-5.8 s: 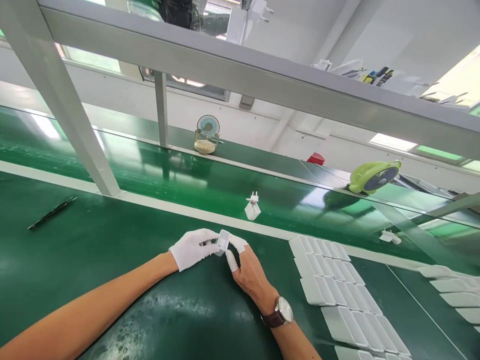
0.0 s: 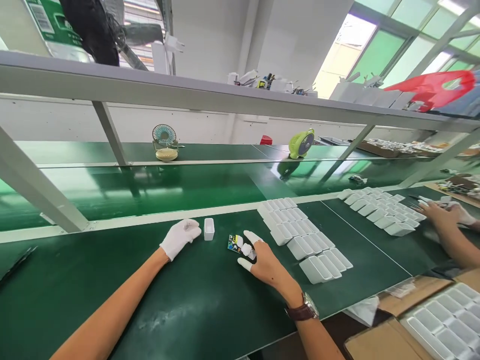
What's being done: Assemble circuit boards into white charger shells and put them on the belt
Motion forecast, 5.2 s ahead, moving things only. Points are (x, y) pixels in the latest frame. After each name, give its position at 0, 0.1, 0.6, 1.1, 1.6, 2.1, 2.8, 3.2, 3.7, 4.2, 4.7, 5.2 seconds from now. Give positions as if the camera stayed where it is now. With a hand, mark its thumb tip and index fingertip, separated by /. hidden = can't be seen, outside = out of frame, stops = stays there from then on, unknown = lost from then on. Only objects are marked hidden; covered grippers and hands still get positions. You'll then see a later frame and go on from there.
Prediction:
white charger shell: (209, 229) (209, 229) (193, 240) (188, 251) (189, 254) (190, 254) (190, 255) (200, 253) (194, 254) (192, 254) (194, 255) (198, 252)
circuit board with white plug cap: (239, 245) (240, 246) (219, 227) (201, 246) (202, 249) (201, 249) (201, 249) (195, 251) (190, 243) stops
left hand: (203, 231)/(199, 229) (210, 239)/(198, 213) (197, 253)/(195, 231) (192, 258)/(190, 235) (190, 257)/(194, 236) (193, 258)/(195, 238) (193, 257)/(195, 239) (198, 260)/(202, 252) (194, 251)/(194, 248) (195, 252)/(196, 244) (196, 266)/(190, 234) (193, 254)/(194, 241)
right hand: (242, 257)/(243, 233) (243, 254)/(241, 235) (221, 232)/(218, 212) (214, 253)/(207, 232) (215, 257)/(205, 235) (214, 258)/(202, 236) (211, 260)/(201, 237) (203, 260)/(205, 235) (206, 259)/(194, 249) (204, 261)/(192, 254) (202, 258)/(189, 252) (204, 259)/(200, 243)

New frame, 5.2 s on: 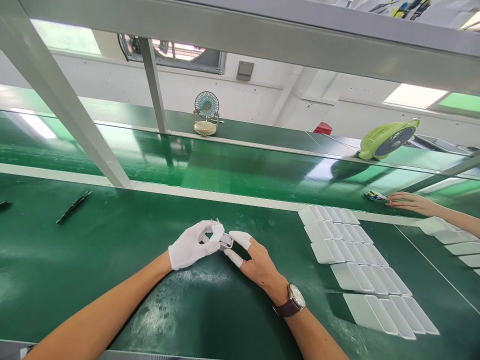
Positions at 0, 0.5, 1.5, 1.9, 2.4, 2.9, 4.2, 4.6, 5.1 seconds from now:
white charger shell: (224, 241) (224, 239) (224, 239) (226, 239) (226, 238) (225, 238) (228, 240) (226, 240) (224, 231)
circuit board with white plug cap: (219, 233) (218, 233) (218, 232) (219, 233) (220, 233) (220, 233) (221, 235) (220, 234) (229, 220)
left hand: (219, 242)/(221, 227) (219, 241)/(221, 225) (220, 242)/(222, 227) (220, 243)/(221, 228) (219, 244)/(220, 228) (220, 242)/(220, 226) (218, 242)/(221, 231) (218, 240)/(221, 231) (217, 245)/(213, 217)
right hand: (230, 249)/(228, 232) (229, 247)/(230, 232) (226, 246)/(226, 234) (226, 248)/(227, 235) (230, 244)/(228, 237) (229, 244)/(229, 241) (230, 245)/(230, 230) (228, 247)/(223, 232) (233, 237)/(223, 226)

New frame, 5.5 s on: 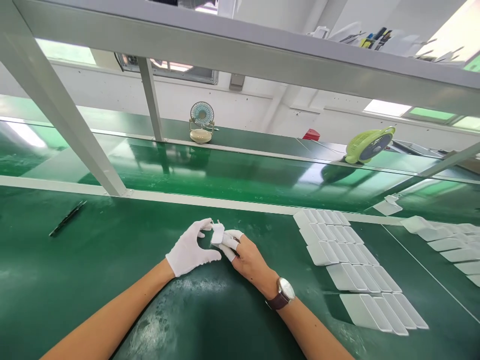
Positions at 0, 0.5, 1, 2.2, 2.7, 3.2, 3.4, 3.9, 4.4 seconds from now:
circuit board with white plug cap: (217, 233) (222, 235) (222, 236) (220, 226) (218, 235) (217, 235) (213, 238) (212, 242) (209, 241)
left hand: (217, 251)/(211, 218) (222, 248)/(221, 227) (226, 249)/(222, 228) (198, 227)/(193, 207) (221, 248)/(217, 226) (220, 251)/(217, 226) (216, 248)/(217, 236) (215, 251)/(210, 242) (217, 249)/(212, 240)
right hand: (223, 246)/(214, 239) (231, 234)/(218, 235) (228, 236)/(216, 239) (226, 238)/(217, 230) (225, 234)/(215, 234) (226, 235)/(217, 231) (220, 249)/(218, 238) (223, 255)/(219, 240) (221, 254)/(214, 241)

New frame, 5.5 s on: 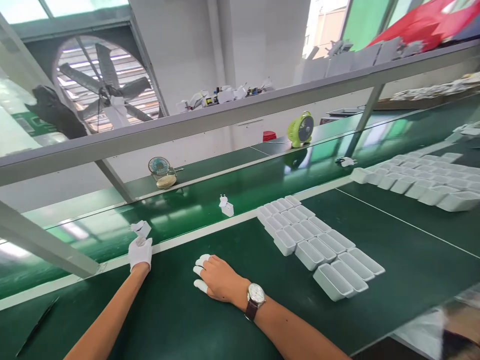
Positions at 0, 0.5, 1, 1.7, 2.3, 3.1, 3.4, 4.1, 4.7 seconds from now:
white charger shell: (143, 232) (120, 238) stops
circuit board with white plug cap: (138, 227) (110, 236) stops
white charger shell: (285, 242) (285, 242) (261, 249) (188, 255) (191, 257) (192, 263) (193, 263) (184, 259) (183, 259)
left hand: (153, 236)/(146, 233) (266, 247)/(273, 238) (265, 251)/(255, 255) (180, 252)/(183, 239) (187, 260)/(188, 242) (188, 270)/(190, 249) (190, 271)/(191, 249) (182, 266)/(176, 247) (198, 287)/(197, 295)

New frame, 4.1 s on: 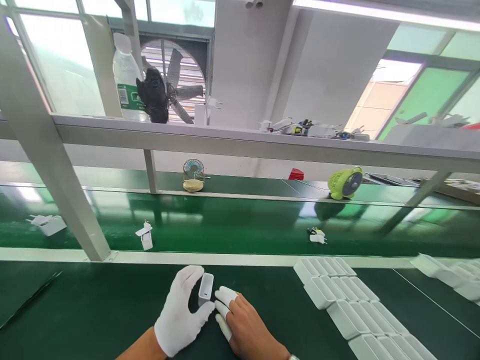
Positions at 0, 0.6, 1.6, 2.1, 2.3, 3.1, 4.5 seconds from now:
white charger shell: (205, 289) (205, 289) (205, 289) (205, 289) (205, 289) (200, 301) (199, 323)
circuit board with white plug cap: (317, 236) (317, 236) (259, 234) (237, 233) (221, 279) outside (197, 317)
left hand: (201, 297)/(202, 270) (224, 343)/(218, 353) (235, 351)/(223, 358) (234, 356)/outside (227, 354)/(218, 343) (201, 322)/(206, 280) (205, 328)/(207, 294)

